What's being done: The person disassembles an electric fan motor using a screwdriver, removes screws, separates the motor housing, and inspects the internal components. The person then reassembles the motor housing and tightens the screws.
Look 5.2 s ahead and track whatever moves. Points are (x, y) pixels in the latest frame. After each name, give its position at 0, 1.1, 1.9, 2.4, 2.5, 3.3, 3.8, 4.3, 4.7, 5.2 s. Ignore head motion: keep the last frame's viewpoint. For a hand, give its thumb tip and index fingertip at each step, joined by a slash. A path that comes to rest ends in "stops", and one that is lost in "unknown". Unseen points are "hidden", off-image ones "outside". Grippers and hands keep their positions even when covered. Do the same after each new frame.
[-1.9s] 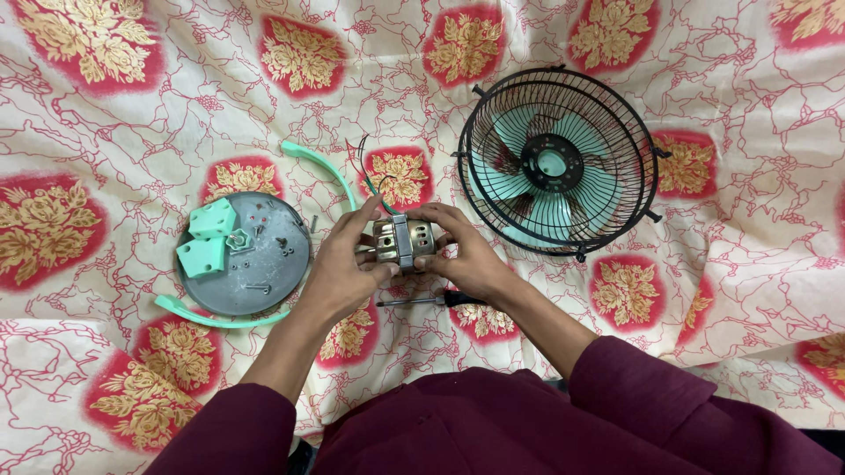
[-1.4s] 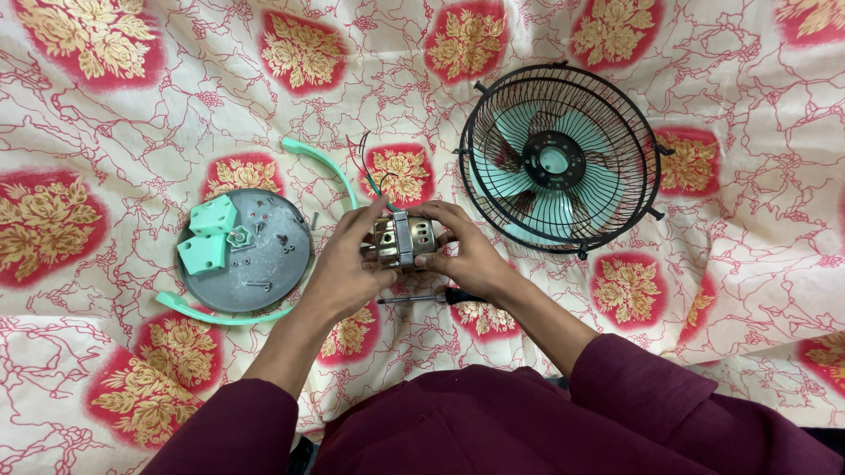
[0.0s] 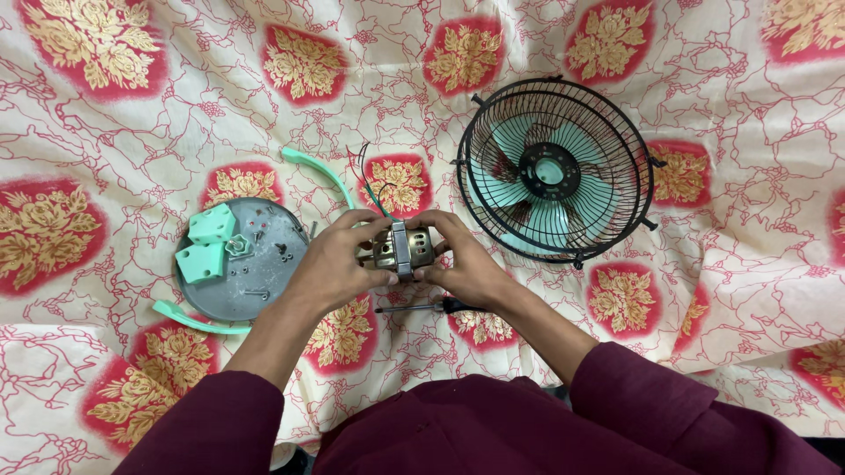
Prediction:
metal fan motor with shaft and wires: (401, 249) (403, 250) (410, 252) (417, 244) stops
long metal screw: (257, 293) (257, 293) (257, 293) (257, 293) (257, 293) (257, 293) (257, 293) (260, 297) (312, 287) (378, 273)
left hand: (391, 284)/(388, 221) (390, 292)/(387, 231) (366, 305)/(344, 261) (437, 284)/(394, 253) (440, 284)/(391, 249) (420, 279)/(384, 244) (322, 289)/(312, 258) (256, 303)/(268, 289) (309, 263)/(307, 253) (426, 305)/(428, 286)
right hand: (421, 279)/(412, 225) (421, 293)/(418, 204) (427, 283)/(419, 217) (442, 212)/(420, 241) (444, 208)/(421, 237) (429, 261)/(434, 213) (436, 270)/(466, 202) (440, 304)/(444, 276) (428, 292)/(423, 280) (431, 298)/(428, 302)

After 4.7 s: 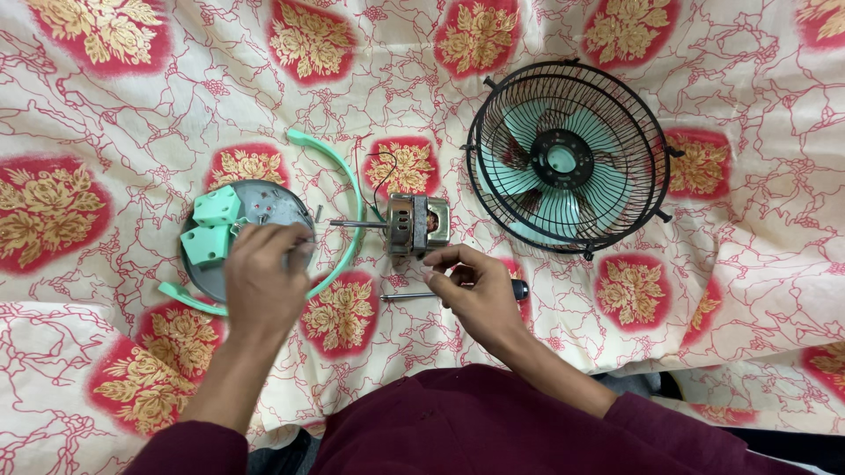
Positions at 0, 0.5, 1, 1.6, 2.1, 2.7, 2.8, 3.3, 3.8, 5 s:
metal fan motor with shaft and wires: (419, 224) (419, 224) (425, 222) (428, 220) (426, 216) (422, 213) stops
long metal screw: (311, 270) (379, 257) (450, 245) (447, 240) (441, 240) hidden hidden hidden hidden hidden
left hand: (309, 245)/(307, 235) (427, 291)/(429, 271) (424, 285)/(412, 237) (436, 274)/(422, 236) (427, 269)/(420, 235) (392, 249)/(387, 225) (387, 236)/(381, 220) (417, 229)/(408, 226) (407, 228)/(396, 228) (405, 235)/(402, 228)
right hand: (429, 278)/(425, 266) (432, 283)/(429, 287) (464, 245)/(464, 250) (455, 240)/(459, 248) (440, 246)/(452, 237) (410, 245)/(443, 240) (413, 247)/(443, 242) (423, 240)/(442, 232) stops

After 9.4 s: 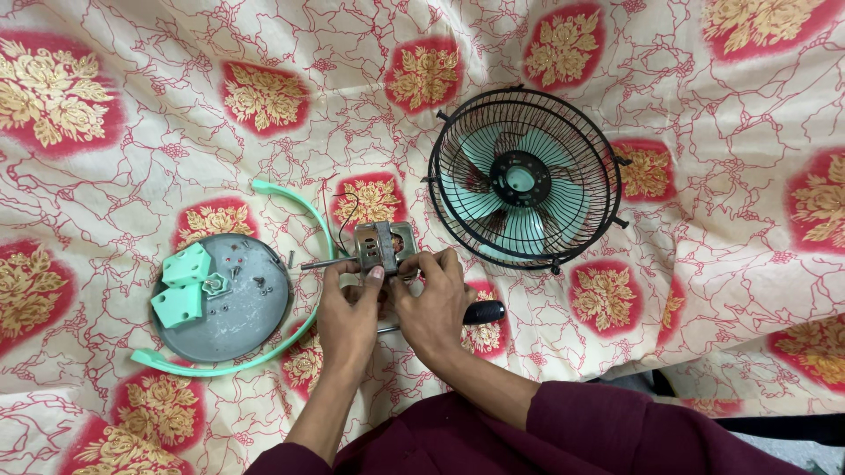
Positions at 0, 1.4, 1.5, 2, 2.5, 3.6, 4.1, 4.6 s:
metal fan motor with shaft and wires: (385, 248) (380, 261) (380, 261) (380, 261) (380, 261) (377, 263) (381, 260) (386, 275)
left hand: (379, 271)/(359, 267) (250, 314)/(241, 299) (258, 310)/(247, 295) (268, 280)/(260, 263) (256, 289)/(242, 293) (376, 316)/(350, 241) (381, 300)/(363, 227) (384, 293)/(368, 250)
right hand: (394, 283)/(405, 274) (407, 304)/(418, 297) (406, 303)/(418, 298) (409, 302)/(417, 297) (407, 307)/(408, 301) (420, 276)/(416, 282) (425, 265)/(416, 274) (431, 260)/(419, 266)

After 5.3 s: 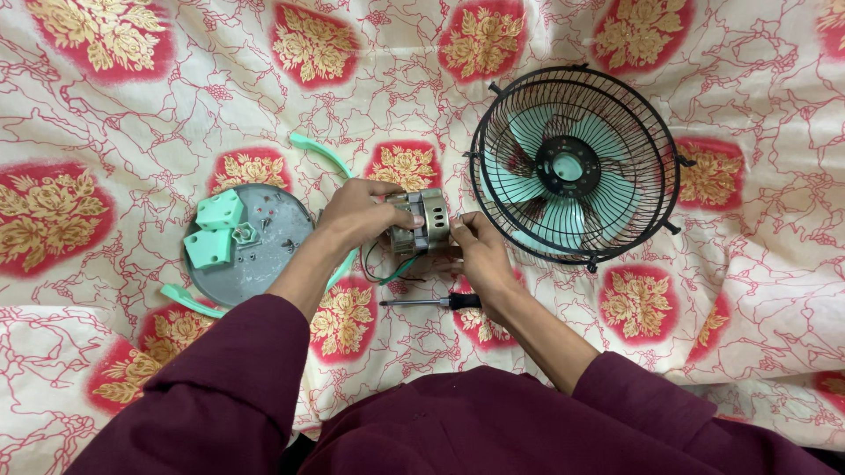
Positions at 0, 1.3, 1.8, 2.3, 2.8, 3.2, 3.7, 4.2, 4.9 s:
left hand: (414, 225)/(398, 193) (405, 251)/(385, 209) (406, 249)/(387, 209) (400, 249)/(382, 209) (360, 253)/(350, 230) (284, 254)/(275, 244) (318, 245)/(312, 242) (395, 233)/(387, 230) (391, 229)/(387, 233)
right hand: (456, 223)/(449, 230) (448, 229)/(451, 222) (431, 232)/(433, 219) (445, 231)/(444, 212) (442, 234)/(440, 202) (445, 239)/(445, 206) (444, 238)/(446, 209) (430, 236)/(432, 226) (425, 234)/(430, 227)

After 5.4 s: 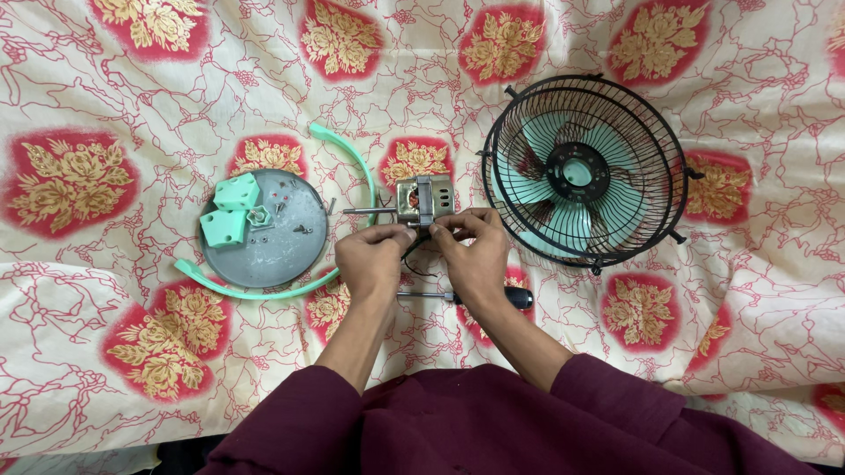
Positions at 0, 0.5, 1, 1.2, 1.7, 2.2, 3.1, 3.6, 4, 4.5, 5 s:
metal fan motor with shaft and wires: (424, 202) (423, 202) (423, 204) (425, 204) (424, 207) (426, 204) (436, 209) (414, 191) (408, 214) (413, 226) (409, 225)
left hand: (409, 232)/(403, 230) (404, 219)/(396, 216) (405, 230)/(394, 220) (402, 246)/(391, 218) (413, 244)/(398, 221) (414, 234)/(395, 219) (428, 252)/(441, 169) (410, 218)/(408, 167) (404, 237)/(407, 196) (414, 268)/(411, 196) (408, 265)/(409, 196)
right hand: (435, 228)/(440, 223) (433, 231)/(438, 224) (435, 230)/(439, 225) (436, 230)/(441, 225) (436, 230)/(441, 225) (437, 234)/(442, 228) (467, 258)/(471, 228) (453, 256)/(453, 201) (435, 265)/(435, 224) (446, 268)/(436, 222) (440, 264)/(451, 226)

